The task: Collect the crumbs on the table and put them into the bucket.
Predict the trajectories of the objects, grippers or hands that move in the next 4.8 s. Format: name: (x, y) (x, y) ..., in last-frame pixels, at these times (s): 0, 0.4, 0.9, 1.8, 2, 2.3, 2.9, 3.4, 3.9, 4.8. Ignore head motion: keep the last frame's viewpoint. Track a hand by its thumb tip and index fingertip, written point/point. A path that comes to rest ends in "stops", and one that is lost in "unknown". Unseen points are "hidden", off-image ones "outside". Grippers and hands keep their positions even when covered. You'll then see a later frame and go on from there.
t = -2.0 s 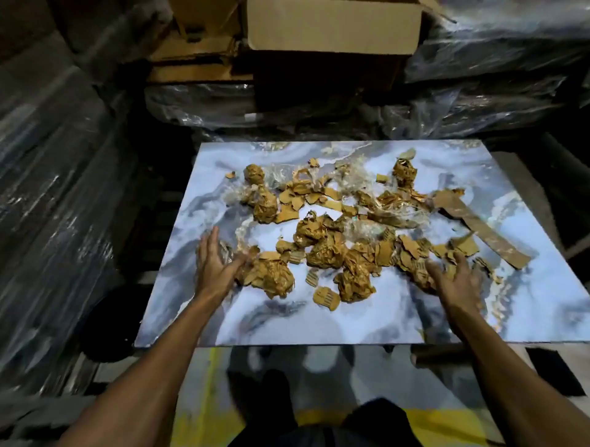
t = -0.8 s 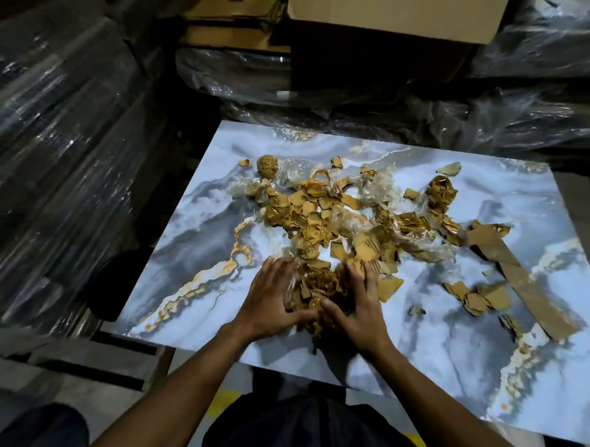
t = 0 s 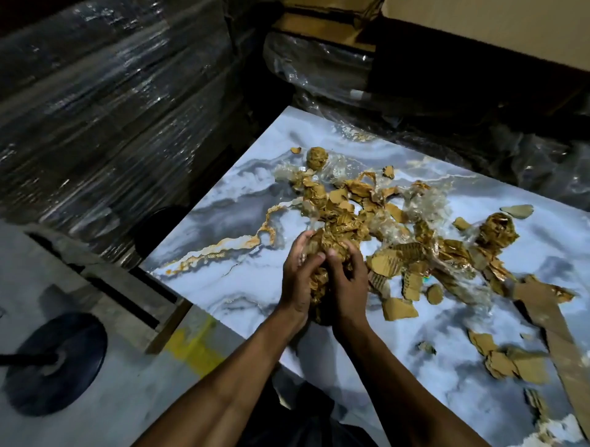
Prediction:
bunch of crumpled brown tape and cardboard scraps: (327, 258) (284, 218) (163, 162) (178, 236) (181, 243) stops
bunch of cardboard, tape and plastic scraps: (406, 244) (406, 244) (406, 244) (406, 244) (406, 244) (406, 244) (406, 244) (375, 246) (381, 256) (368, 260)
left hand: (323, 252)/(317, 229) (266, 202)/(270, 182) (126, 135)/(136, 129) (150, 211)/(161, 222) (149, 211)/(157, 220) (153, 186)/(160, 188) (205, 104)/(222, 106) (335, 172)/(322, 162) (354, 207)/(335, 179) (349, 178)/(338, 163)
right hand: (326, 247)/(338, 237) (281, 201)/(297, 185) (139, 137)/(158, 130) (178, 218)/(188, 233) (183, 215)/(176, 225) (176, 193)/(166, 201) (252, 130)/(245, 129) (476, 239)/(486, 236) (521, 260)/(518, 270) (463, 207)/(474, 208)

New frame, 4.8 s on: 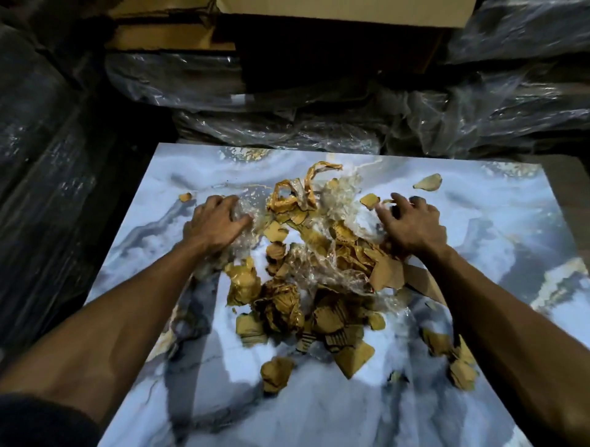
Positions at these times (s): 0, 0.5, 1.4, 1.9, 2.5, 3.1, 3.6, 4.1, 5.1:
bunch of cardboard, tape and plastic scraps: (313, 277) (299, 303) (306, 332) (289, 324) (264, 289) outside outside (55, 346) (23, 327)
left hand: (254, 215)/(236, 198) (249, 257)/(234, 242) (309, 302)/(280, 268) (296, 273)/(287, 261) (266, 245)/(252, 222) outside outside (34, 316)/(39, 325) (2, 294)/(14, 289)
right hand: (379, 206)/(390, 198) (337, 257)/(360, 239) (319, 291)/(331, 268) (295, 269)/(275, 273) (269, 236)/(275, 217) outside outside (46, 320)/(75, 326) (51, 292)/(34, 300)

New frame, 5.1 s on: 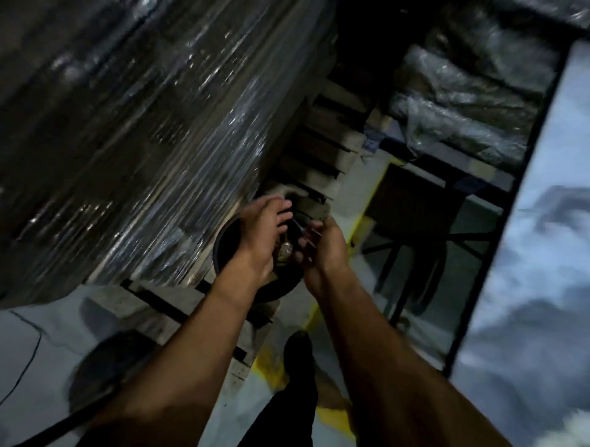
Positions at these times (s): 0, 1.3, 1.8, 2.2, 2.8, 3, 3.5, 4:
left hand: (280, 200)/(287, 197) outside outside outside outside outside outside outside
right hand: (323, 218)/(305, 222) outside outside outside outside outside outside outside

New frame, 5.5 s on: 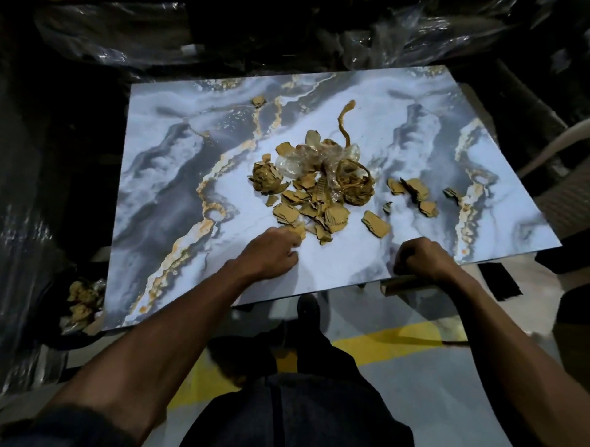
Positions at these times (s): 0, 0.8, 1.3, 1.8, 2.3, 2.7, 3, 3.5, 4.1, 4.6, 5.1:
bunch of clear plastic and brown tape scraps: (313, 170) (325, 166) (313, 154) (329, 132) (326, 106) (292, 133) (293, 128) (244, 95) outside (60, 295) (76, 302)
bunch of small torn cardboard pieces: (312, 214) (312, 206) (317, 233) (313, 229) stops
left hand: (295, 253)/(298, 245) (276, 160)/(255, 159) (313, 142)/(304, 153) (331, 119)/(332, 126) (250, 122)/(231, 124) (282, 124)/(265, 129) (292, 109)/(280, 118) (229, 68)/(228, 71) outside (18, 281)/(32, 277) (25, 280)/(40, 284)
right hand: (402, 271)/(399, 271) (390, 155)/(392, 155) (317, 153)/(319, 151) (337, 122)/(320, 135) (322, 94)/(331, 80) (284, 124)/(292, 118) (288, 121)/(288, 120) (230, 76)/(235, 78) outside (35, 276)/(54, 279) (77, 267)/(94, 267)

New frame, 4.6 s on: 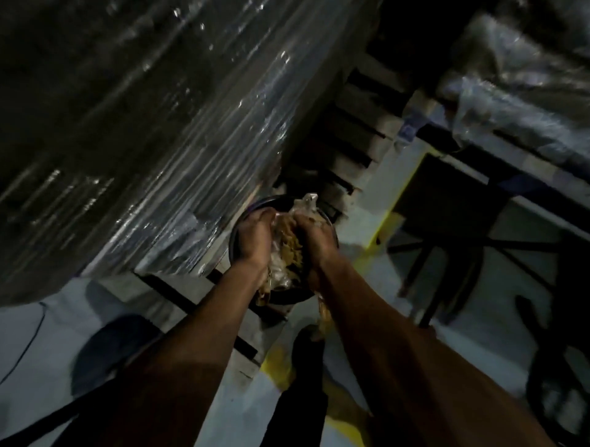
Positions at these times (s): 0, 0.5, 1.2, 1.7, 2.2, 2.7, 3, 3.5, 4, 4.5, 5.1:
left hand: (274, 209)/(285, 211) (265, 196)/(267, 203) (269, 216)/(286, 229) (548, 128)/(557, 131) outside outside outside outside outside outside outside
right hand: (289, 213)/(293, 219) (315, 215)/(320, 218) (348, 244)/(325, 245) (583, 174)/(531, 167) unknown

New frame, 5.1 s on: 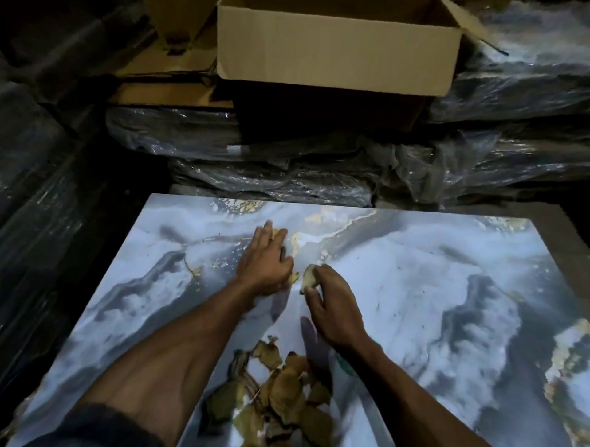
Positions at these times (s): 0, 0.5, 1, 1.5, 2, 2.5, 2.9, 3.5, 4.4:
bunch of small torn cardboard pieces: (272, 396) (272, 396) (265, 423) (268, 434) (260, 423) (267, 389) (323, 413) (322, 417) (217, 404)
left hand: (290, 254)/(283, 228) (285, 302)/(285, 297) (253, 370)/(258, 348) (227, 415)/(233, 363) (257, 407)/(257, 377) (230, 350)/(264, 335) (272, 371)/(277, 329) (252, 441)/(256, 417) (137, 411)/(145, 392)
right hand: (307, 285)/(313, 271) (291, 305)/(293, 295) (305, 373)/(308, 368) (300, 394)/(307, 368) (256, 411)/(253, 383) (263, 391)/(274, 366) (319, 405)/(335, 377) (318, 407)/(334, 377) (215, 396)/(226, 368)

